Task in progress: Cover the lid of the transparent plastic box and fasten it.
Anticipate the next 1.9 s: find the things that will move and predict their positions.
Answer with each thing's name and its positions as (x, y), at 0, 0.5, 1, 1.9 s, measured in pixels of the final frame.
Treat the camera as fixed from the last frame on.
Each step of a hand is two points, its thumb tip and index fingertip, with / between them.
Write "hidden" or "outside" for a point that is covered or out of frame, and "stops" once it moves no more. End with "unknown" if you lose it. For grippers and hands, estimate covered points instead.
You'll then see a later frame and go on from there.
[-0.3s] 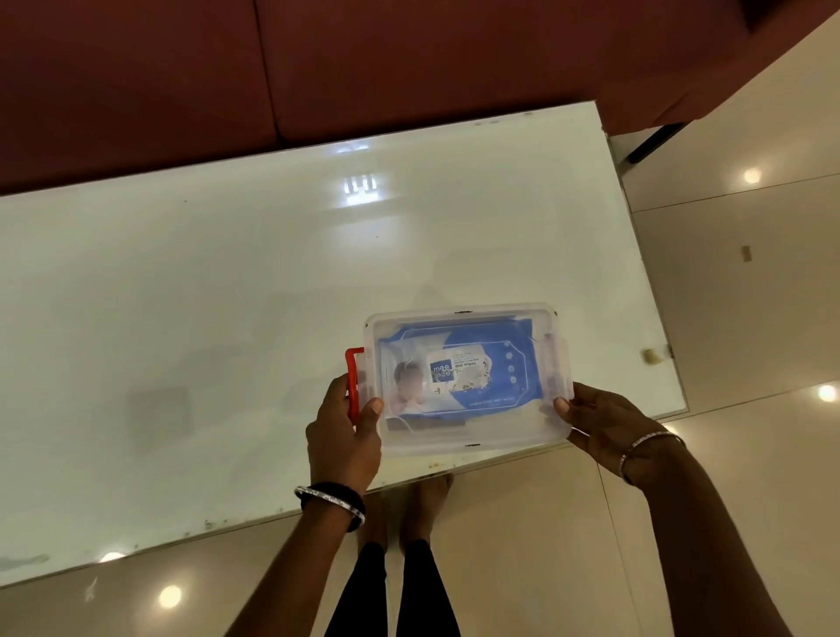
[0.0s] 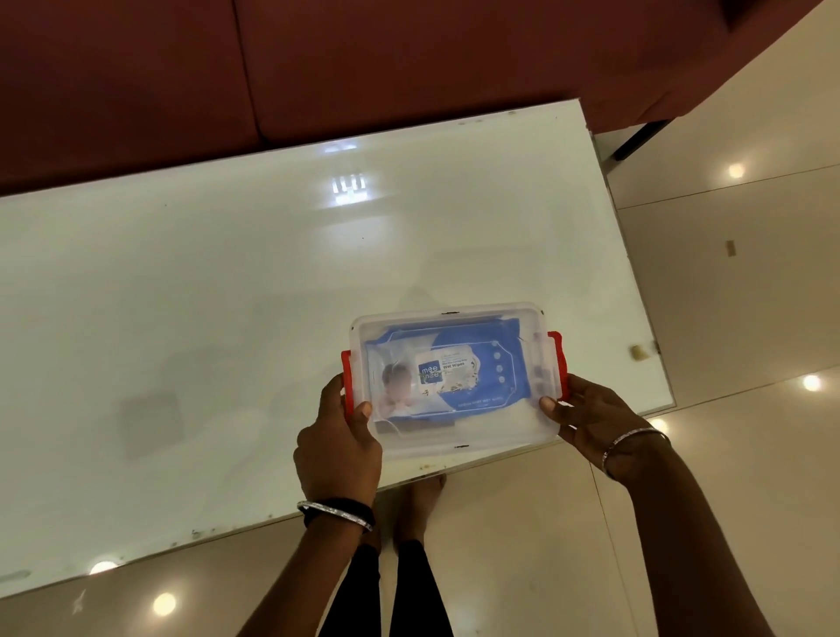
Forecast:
transparent lidded plastic box with red latches and a blue wipes pack inside: (453, 380) (451, 379) (422, 367) (313, 302)
left hand: (363, 399)/(340, 372) (365, 403)/(339, 368) (328, 392)/(304, 360) (211, 334)/(185, 305)
right hand: (540, 404)/(536, 379) (536, 399)/(551, 366) (511, 384)/(529, 350) (404, 312)/(425, 280)

